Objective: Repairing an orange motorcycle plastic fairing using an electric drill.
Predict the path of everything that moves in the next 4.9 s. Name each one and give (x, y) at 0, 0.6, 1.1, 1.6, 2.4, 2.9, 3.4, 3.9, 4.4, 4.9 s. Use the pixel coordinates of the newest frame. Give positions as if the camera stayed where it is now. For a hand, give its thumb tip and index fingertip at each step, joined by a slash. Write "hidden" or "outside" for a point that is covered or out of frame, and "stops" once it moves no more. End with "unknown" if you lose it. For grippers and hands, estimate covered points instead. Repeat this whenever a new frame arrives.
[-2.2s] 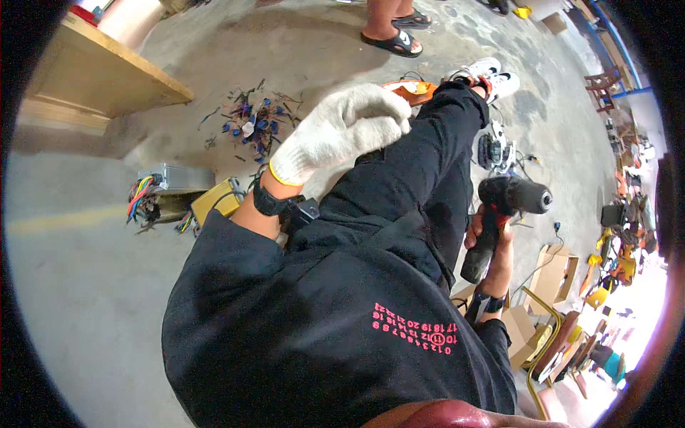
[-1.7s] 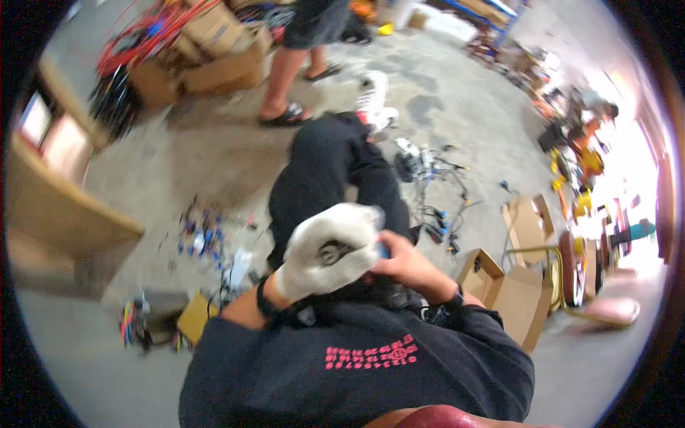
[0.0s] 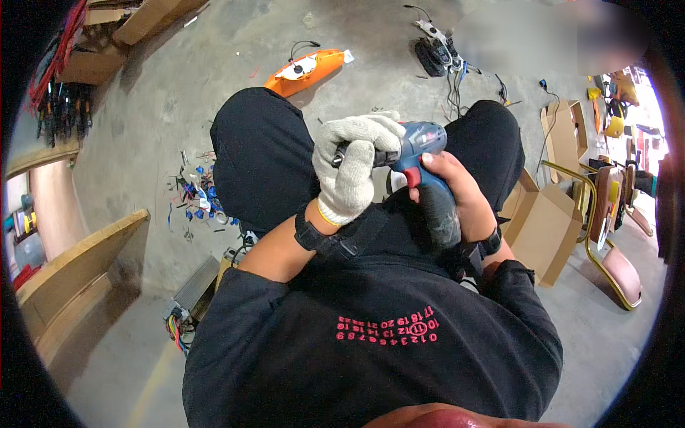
blue and black cordless drill: (417, 155) (397, 166) (408, 179) (409, 184) (412, 190) (435, 116) (503, 114) (511, 116) (470, 99) (391, 106)
small screwdriver bit: hidden hidden hidden hidden hidden (342, 125) (321, 125) hidden hidden hidden
left hand: (372, 150)/(381, 144) (409, 112)/(390, 89) (425, 135)/(420, 125) (424, 147)/(419, 134) (434, 157)/(425, 149) (420, 64)/(433, 30) (343, 140)/(335, 137) (345, 144)/(343, 144) (378, 70)/(368, 69) (356, 39)/(362, 31)
right hand: (426, 156)/(407, 159) (401, 149)/(383, 164) (393, 175)/(388, 182) (394, 183)/(385, 182) (394, 185)/(382, 179) (450, 128)/(410, 135) (519, 122)/(475, 123) (522, 130)/(482, 128) (474, 104)/(445, 114) (395, 111)/(388, 136)

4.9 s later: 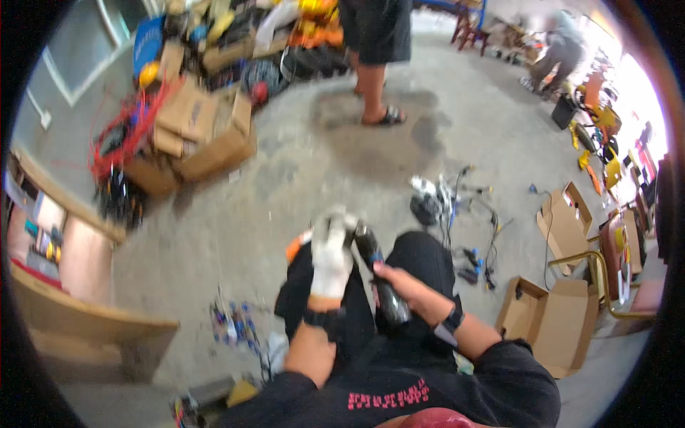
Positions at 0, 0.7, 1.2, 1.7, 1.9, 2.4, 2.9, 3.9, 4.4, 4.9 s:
blue and black cordless drill: (374, 262) (383, 274) (374, 277) (375, 271) (375, 268) (379, 267) (364, 269) (371, 267) (392, 276) (410, 291)
left hand: (337, 219)/(341, 211) (346, 232)/(353, 225) (351, 241)/(355, 240) (345, 234)/(352, 235) (346, 237)/(353, 232) (351, 236)/(353, 231) (317, 229)/(323, 236) (316, 232)/(324, 238) (325, 233)/(347, 245) (429, 270)/(426, 235)
right hand: (376, 266)/(374, 285) (382, 276)/(377, 291) (371, 279)/(371, 297) (369, 278)/(373, 294) (369, 277)/(372, 292) (371, 275)/(374, 287) (374, 290)/(384, 261) (363, 292)/(368, 271) (382, 302)/(373, 278) (434, 296)/(413, 294)

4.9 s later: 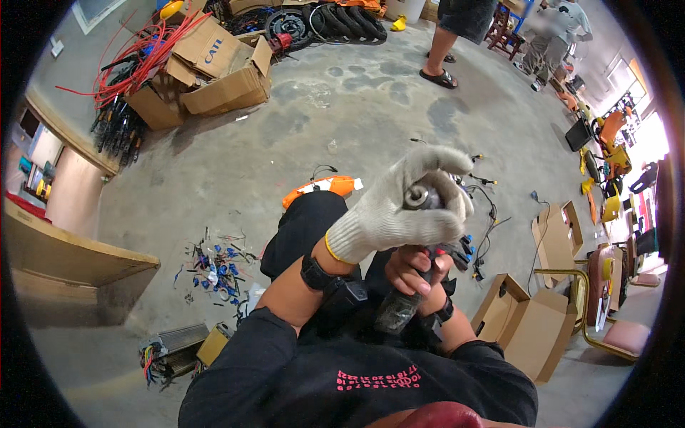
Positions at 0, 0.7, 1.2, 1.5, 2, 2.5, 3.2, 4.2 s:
blue and black cordless drill: (426, 248) (401, 240) (403, 232) (404, 237) (436, 218) (482, 255) (452, 218) (426, 188)
orange plastic fairing: (321, 187) (321, 187) (321, 187) (321, 187) (321, 187) (320, 188) (300, 105) (351, 149)
small screwdriver bit: hidden hidden hidden hidden hidden (448, 207) (400, 165) (377, 147)
left hand: (457, 225)/(459, 189) (387, 172)/(384, 172) (389, 170)/(387, 165) (377, 164)/(380, 171) (309, 149)/(319, 148) (299, 207)/(295, 187) (304, 128)/(307, 119) (358, 160)/(360, 153)
right hand: (443, 262)/(425, 254) (409, 252)/(387, 245) (405, 249)/(383, 239) (391, 261)/(377, 253) (448, 229)/(421, 211) (488, 276)/(465, 247) (462, 241)/(437, 211) (428, 197)/(409, 184)

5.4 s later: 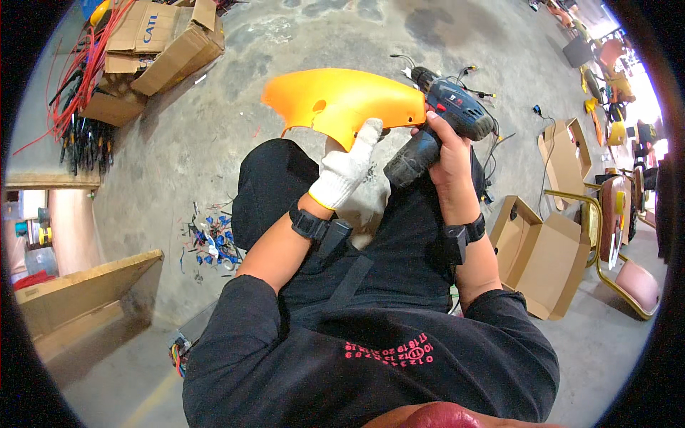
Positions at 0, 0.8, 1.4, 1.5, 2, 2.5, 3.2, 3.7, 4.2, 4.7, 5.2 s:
blue and black cordless drill: (447, 116) (446, 113) (418, 128) (398, 134) (384, 143) (387, 145) (367, 165) (425, 117) (452, 122) (457, 122) (462, 126)
orange plastic fairing: (342, 102) (335, 104) (281, 84) (280, 85) (280, 85) (280, 83) (302, 88) (265, 78) (343, 79) (354, 89) (350, 88)
small screwdriver bit: (406, 71) hidden hidden hidden (315, 108) (318, 110) (314, 120) (376, 63) hidden hidden hidden
left hand: (377, 124)/(377, 111) (334, 106)/(370, 95) (299, 85)/(306, 76) (292, 85)/(303, 77) (293, 89)/(303, 83) (299, 91)/(309, 85) (305, 88)/(318, 80) (316, 91)/(320, 88) (358, 107)/(371, 107) (385, 140)/(381, 127) (276, 98)/(318, 76)
right hand: (430, 114)/(433, 100) (427, 119)/(428, 107) (398, 163)/(393, 132) (382, 173)/(376, 142) (370, 177)/(365, 152) (373, 180)/(370, 166) (366, 192)/(362, 159) (417, 128)/(414, 108) (442, 115)/(434, 110) (443, 113)/(437, 110) (450, 113)/(446, 111)

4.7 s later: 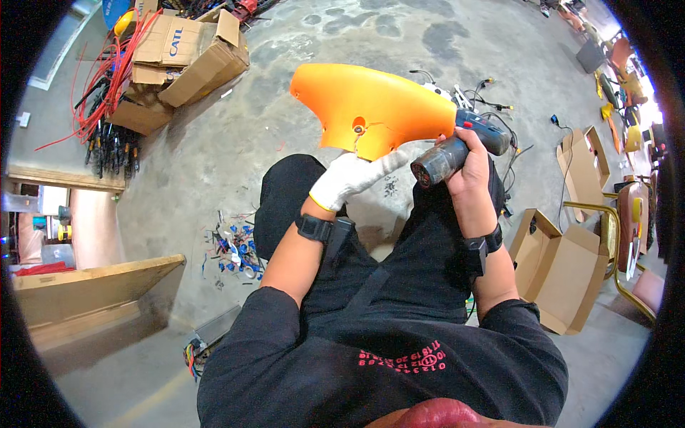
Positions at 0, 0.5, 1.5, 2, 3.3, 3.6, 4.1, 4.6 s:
blue and black cordless drill: (471, 135) (476, 138) (432, 139) (392, 171) (375, 190) (374, 193) stops
orange plastic fairing: (370, 105) (372, 103) (297, 103) (294, 103) (326, 103) (313, 102) (314, 103) (323, 101)
left hand: (402, 154)/(399, 142) (299, 113)/(338, 93) (312, 106)/(323, 94) (315, 105)/(320, 94) (298, 110)/(311, 103) (294, 114)/(310, 106) (293, 116)/(304, 103) (304, 114)/(311, 113)
right hand: (457, 126)/(452, 124) (464, 127)/(461, 125) (426, 165)/(418, 138) (388, 204)/(382, 186) (383, 217)/(374, 169) (383, 218)/(371, 174) (381, 219)/(370, 172) (384, 227)/(371, 173)

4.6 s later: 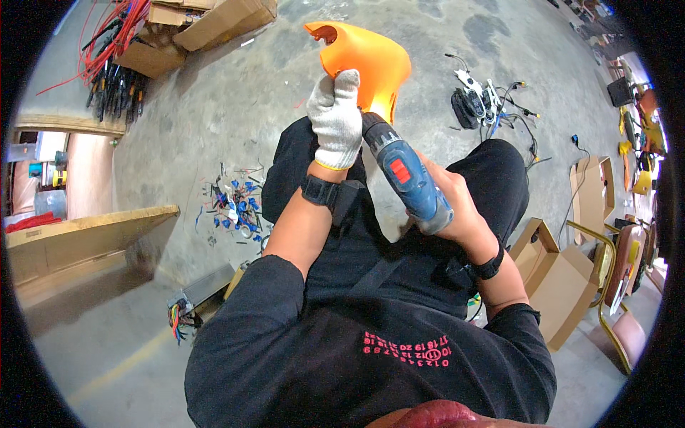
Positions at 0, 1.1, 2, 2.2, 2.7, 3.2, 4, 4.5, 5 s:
blue and black cordless drill: (405, 174) (393, 179) (387, 181) (389, 183) (464, 140) (466, 144) (466, 143) (448, 146) (454, 148)
orange plastic fairing: (369, 62) (389, 78) (387, 79) (368, 84) (366, 69) (420, 82) (406, 74) (396, 79) (410, 87)
left hand: (345, 71)/(352, 72) (373, 89)/(371, 80) (373, 86)/(373, 81) (335, 71)/(342, 71) (295, 76)/(307, 70) (339, 77)/(351, 72) (373, 82)/(361, 65) (390, 93)/(372, 75) (413, 111)/(398, 81)
right hand: (410, 210)/(408, 150) (406, 207)/(407, 151) (405, 208)/(401, 155) (405, 208)/(403, 153) (449, 136)/(445, 138) (448, 133)/(442, 120) (461, 120)/(452, 114) (445, 121)/(431, 122) (441, 130)/(435, 131)

